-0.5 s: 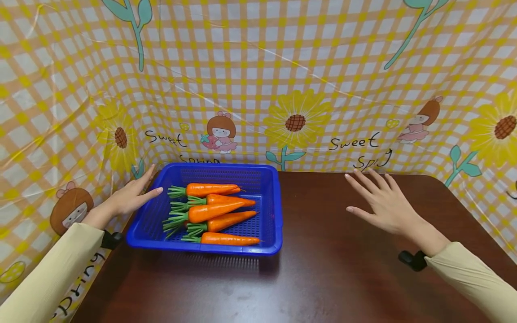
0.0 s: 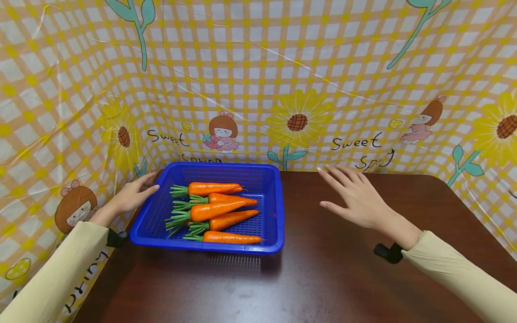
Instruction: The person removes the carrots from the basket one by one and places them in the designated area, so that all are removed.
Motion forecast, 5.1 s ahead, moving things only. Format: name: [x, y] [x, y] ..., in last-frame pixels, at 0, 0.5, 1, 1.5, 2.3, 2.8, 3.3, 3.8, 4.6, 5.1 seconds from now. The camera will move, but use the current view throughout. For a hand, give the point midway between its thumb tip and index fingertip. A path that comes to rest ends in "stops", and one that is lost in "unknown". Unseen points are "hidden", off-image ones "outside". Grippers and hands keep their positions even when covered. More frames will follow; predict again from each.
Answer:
right hand: [332, 186] [308, 178] [282, 172] [268, 170] [247, 178] [236, 184] [228, 190] [226, 196] [225, 204] [224, 208]

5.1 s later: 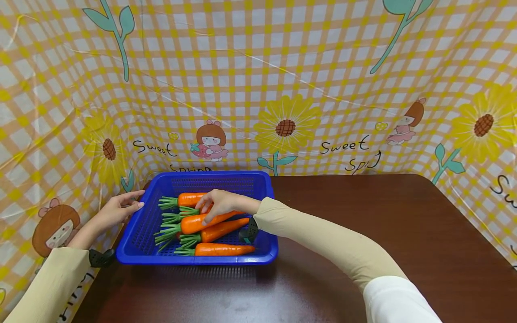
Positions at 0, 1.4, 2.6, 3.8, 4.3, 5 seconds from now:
orange carrot with green top: [204, 221] [200, 227] [200, 227] [208, 221] [215, 221] [226, 217]
right hand: [215, 216] [215, 230] [214, 226] [224, 218] [230, 218] [242, 213]

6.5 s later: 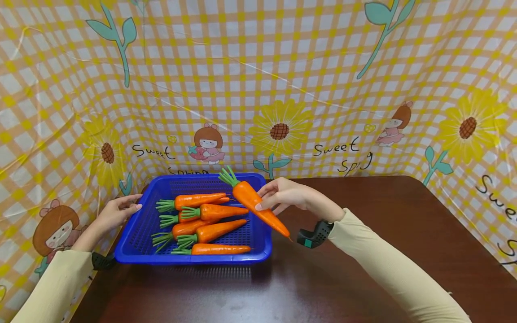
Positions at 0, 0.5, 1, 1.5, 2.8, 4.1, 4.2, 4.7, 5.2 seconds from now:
orange carrot with green top: [256, 205] [264, 209] [274, 207] [283, 203] [290, 208] [282, 215] [282, 216] [278, 218] [277, 221]
right hand: [270, 202] [278, 207] [287, 204] [295, 200] [304, 205] [296, 215] [295, 215] [292, 218] [290, 220]

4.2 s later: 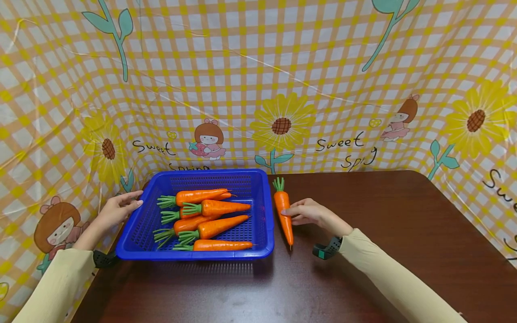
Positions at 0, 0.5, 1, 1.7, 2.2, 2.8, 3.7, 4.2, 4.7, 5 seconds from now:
orange carrot with green top: [284, 213] [281, 215] [280, 218] [280, 219] stops
right hand: [298, 212] [294, 215] [293, 217] [293, 217] [295, 217] [297, 216] [304, 210] [303, 206] [300, 198] [297, 190]

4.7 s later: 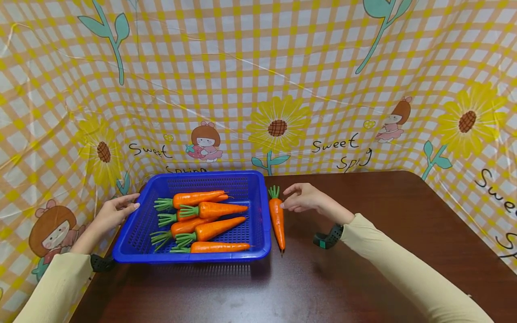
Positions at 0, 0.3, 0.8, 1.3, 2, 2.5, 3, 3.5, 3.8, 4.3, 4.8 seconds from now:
right hand: [296, 199] [294, 190] [286, 179] [274, 185] [255, 191] [244, 196] [234, 203] [222, 211] [219, 216] [220, 224] [221, 232]

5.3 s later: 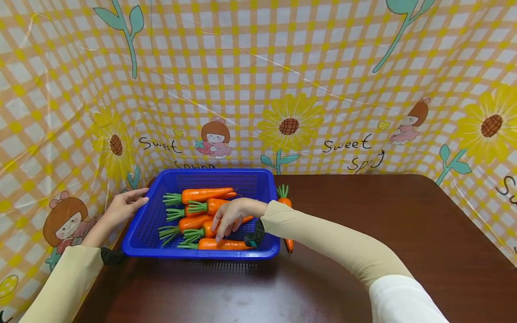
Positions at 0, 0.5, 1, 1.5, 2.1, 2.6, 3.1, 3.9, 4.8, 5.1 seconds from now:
orange carrot with green top: [224, 245] [224, 245] [224, 245] [223, 246] [223, 245] [223, 245] [222, 244] [225, 243] [224, 238] [223, 234]
right hand: [229, 236] [232, 239] [233, 241] [233, 245] [233, 244] [234, 243] [232, 241] [235, 240] [235, 233] [233, 228]

